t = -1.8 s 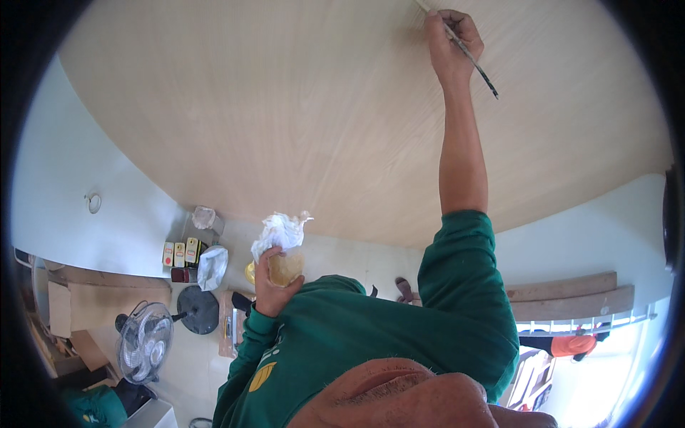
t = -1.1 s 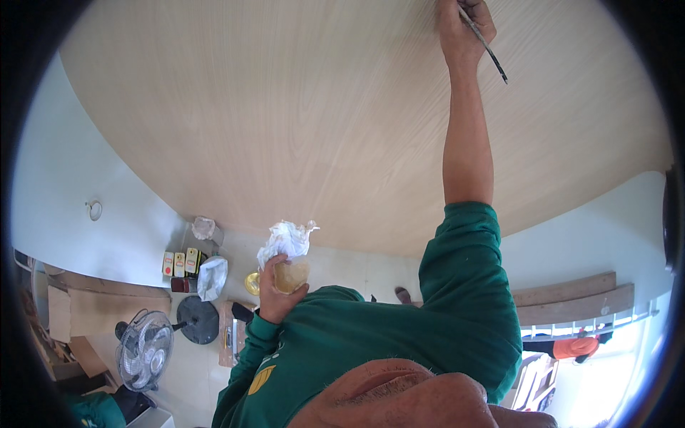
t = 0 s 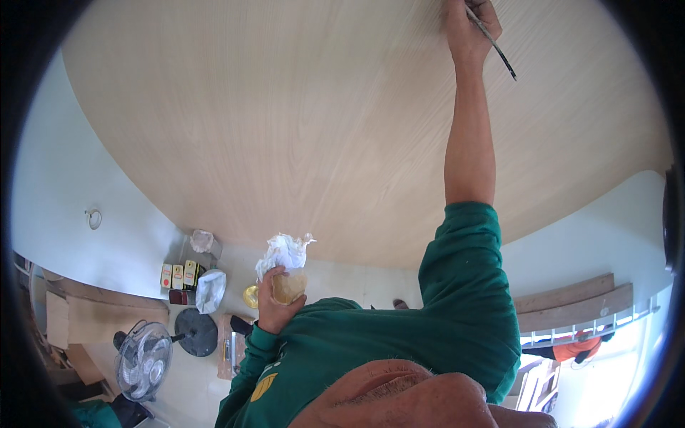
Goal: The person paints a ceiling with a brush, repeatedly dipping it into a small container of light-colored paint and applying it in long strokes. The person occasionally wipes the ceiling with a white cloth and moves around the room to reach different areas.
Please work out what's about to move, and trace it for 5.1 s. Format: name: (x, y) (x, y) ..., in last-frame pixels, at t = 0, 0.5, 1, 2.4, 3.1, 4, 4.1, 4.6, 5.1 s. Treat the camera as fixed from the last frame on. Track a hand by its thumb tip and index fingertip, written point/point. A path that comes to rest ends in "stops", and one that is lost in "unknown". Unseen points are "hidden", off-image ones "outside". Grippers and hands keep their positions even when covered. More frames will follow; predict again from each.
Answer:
thin paintbrush: (487, 34) (457, 47) (423, 63) (348, 239) (441, 192) (459, 81) (453, 49) (348, 251) (373, 292)
small clear cup of paint: (288, 286) (286, 287) (285, 286) (290, 293) (287, 288) (284, 301) (287, 299) (286, 308) (314, 315)
white cloth: (284, 251) (283, 251) (284, 249) (296, 256) (432, 144) (453, 61) (535, 50) (334, 252) (362, 280)
left hand: (303, 298)/(282, 269) (300, 298)/(280, 268) (301, 297)/(281, 267) (300, 311)/(290, 274) (301, 305)/(288, 269) (297, 314)/(283, 280) (301, 313)/(287, 278) (301, 319)/(282, 288) (332, 320)/(299, 293)
right hand: (423, 21)/(449, 11) (445, 7)/outside (381, 51)/(434, 18) (320, 231)/(335, 197) (440, 142)/(452, 136) (453, 78)/(462, 64) (454, 50)/(459, 34) (342, 243)/(337, 234) (367, 279)/(365, 273)

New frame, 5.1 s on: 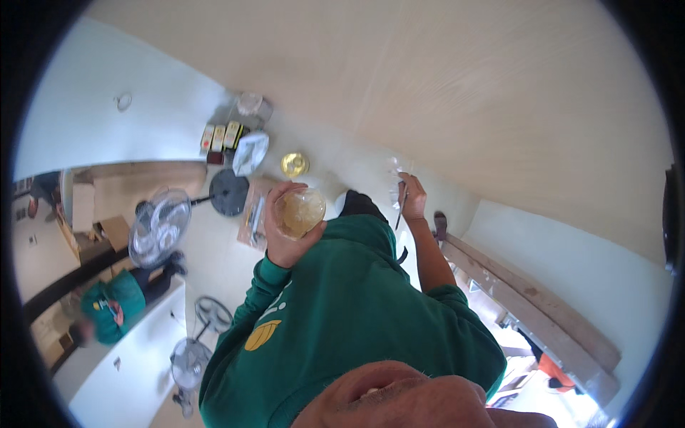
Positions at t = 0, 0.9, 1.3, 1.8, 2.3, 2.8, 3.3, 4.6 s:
thin paintbrush: (402, 200) (395, 247) (398, 246) (401, 246) (401, 247) (400, 248) (325, 258) (310, 271)
small clear cup of paint: (301, 212) (268, 241) (252, 260) (248, 257) (261, 253) (286, 261) (292, 277) (300, 283)
white cloth: (396, 182) (387, 240) (384, 240) (390, 242) (385, 255) (388, 241) (308, 264) (296, 272)
left hand: (322, 224)/(289, 180) (282, 246)/(261, 225) (264, 259)/(241, 246) (260, 259)/(239, 244) (272, 256)/(251, 238) (297, 271)/(284, 250) (303, 288)/(291, 267) (304, 296)/(301, 274)
right hand: (402, 183)/(401, 174) (398, 235)/(401, 232) (393, 240)/(400, 238) (400, 236)/(406, 234) (397, 251)/(399, 251) (402, 235)/(406, 231) (300, 248)/(302, 244) (284, 265)/(286, 262)

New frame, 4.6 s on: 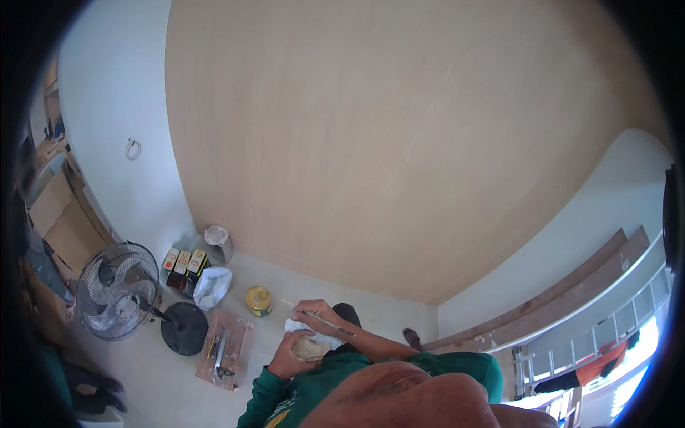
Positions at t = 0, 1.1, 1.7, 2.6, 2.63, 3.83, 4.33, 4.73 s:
thin paintbrush: (323, 321) (345, 328) (337, 339) (324, 347) (322, 345) (318, 329) (318, 333) (314, 339)
small clear cup of paint: (310, 348) (287, 357) (284, 361) (273, 368) (273, 368) (276, 358) (298, 363) (300, 369)
white cloth: (305, 330) (282, 338) (281, 340) (268, 348) (268, 348) (270, 339) (277, 347) (277, 355)
left hand: (318, 364)/(311, 335) (303, 367)/(278, 343) (300, 371)/(277, 347) (289, 375)/(266, 353) (289, 375)/(266, 352) (292, 367)/(269, 345) (317, 371)/(289, 351) (319, 375)/(289, 357)
right hand: (292, 317)/(293, 317) (328, 312)/(318, 313) (312, 327)/(308, 325) (300, 337)/(297, 335) (300, 337)/(297, 335) (299, 320)/(298, 308) (296, 343)/(286, 326) (295, 352)/(283, 338)

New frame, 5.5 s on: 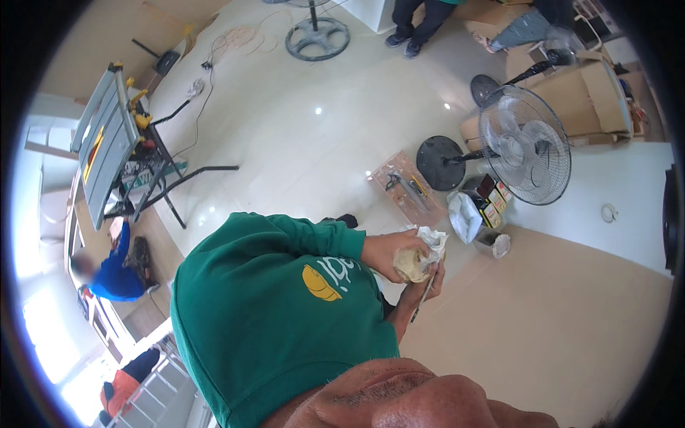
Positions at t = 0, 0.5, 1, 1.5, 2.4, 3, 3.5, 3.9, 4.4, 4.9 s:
thin paintbrush: (426, 290) (413, 302) (426, 330) (411, 354) (410, 345) (413, 347) (414, 344) (412, 343) (421, 340) (423, 334)
small clear cup of paint: (412, 264) (402, 270) (442, 296) (437, 322) (423, 316) (423, 318) (422, 316) (422, 316) (426, 317) (424, 309)
white cloth: (432, 242) (423, 258) (457, 303) (449, 329) (441, 310) (441, 311) (440, 310) (439, 309) (441, 307) (440, 298)
left hand: (401, 280)/(427, 255) (393, 287)/(417, 258) (427, 305)/(454, 297) (421, 329)/(447, 325) (409, 327)/(437, 314) (409, 328)/(436, 317) (408, 326)/(435, 314) (407, 326)/(434, 316) (410, 328)/(438, 315) (410, 322)/(437, 304)
right hand: (434, 264)/(436, 254) (419, 271)/(431, 268) (448, 314)/(453, 314) (434, 338)/(440, 340) (427, 325)/(435, 324) (428, 326)/(433, 328) (424, 322)/(433, 325) (424, 323)/(433, 325) (434, 324)/(440, 319) (435, 316)/(442, 313)

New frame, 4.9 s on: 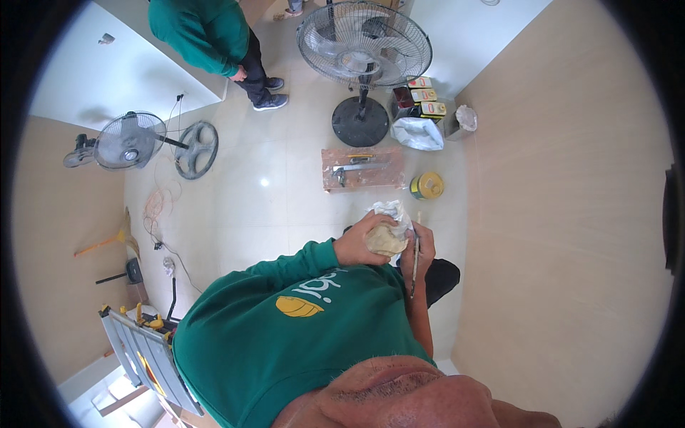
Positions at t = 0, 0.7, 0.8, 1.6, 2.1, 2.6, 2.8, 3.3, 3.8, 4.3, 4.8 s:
thin paintbrush: (416, 256) (426, 203) (427, 188) hidden hidden hidden hidden hidden (386, 201) hidden hidden
small clear cup of paint: (386, 239) (353, 217) (352, 215) (363, 179) (282, 169) (215, 173) (215, 167) (230, 152) (242, 145) (210, 130) (214, 112)
white cloth: (392, 215) (369, 197) (367, 193) (367, 154) (287, 144) (224, 149) (223, 142) (237, 127) (249, 122) (222, 111) (227, 95)
left hand: (385, 261)/(393, 222) (361, 238)/(357, 200) (361, 233)/(354, 195) (381, 186)/(354, 161) (298, 174)/(274, 154) (228, 178)/(210, 157) (228, 173)/(212, 152) (242, 159)/(226, 135) (255, 152)/(240, 130) (217, 139)/(214, 117) (215, 125)/(219, 100)
right hand: (408, 231)/(412, 222) (416, 182)/(414, 179) (419, 171)/(423, 166) (425, 155)/(433, 147) (411, 152)/(420, 144) (389, 143)/(404, 137) (384, 150)/(399, 145) (375, 195)/(378, 199) (383, 187)/(384, 192) (351, 179)/(353, 182) (340, 210)/(342, 213)

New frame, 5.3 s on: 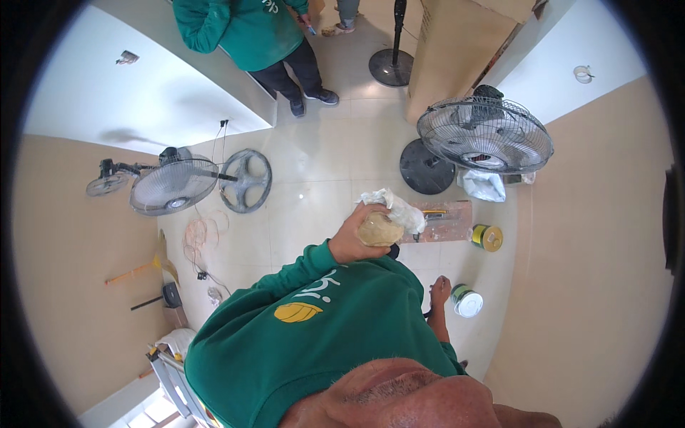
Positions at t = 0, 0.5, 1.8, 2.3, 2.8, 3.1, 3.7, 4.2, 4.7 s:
thin paintbrush: hidden hidden (442, 296) (444, 269) (430, 253) (427, 251) (421, 250) (436, 257) (491, 274)
small clear cup of paint: (380, 229) (405, 257) (408, 268) (403, 259) (391, 240) (386, 235) (387, 232) (403, 247) (455, 255)
white cloth: (396, 209) (424, 237) (430, 252) (416, 234) (406, 216) (401, 209) (402, 207) (420, 218) (473, 238)
left hand: (385, 251)/(386, 211) (408, 276)/(412, 236) (396, 288)/(423, 256) (400, 282)/(413, 240) (390, 265)/(405, 226) (385, 259)/(401, 221) (384, 257)/(401, 219) (396, 269)/(420, 235) (452, 278)/(466, 239)
right hand: (440, 277)/(439, 277) (445, 294)/(443, 292) (434, 266)/(430, 257) (422, 250)/(429, 238) (422, 229)/(421, 221) (413, 228)/(417, 218) (413, 227)/(414, 218) (426, 233)/(433, 228) (493, 250)/(485, 246)

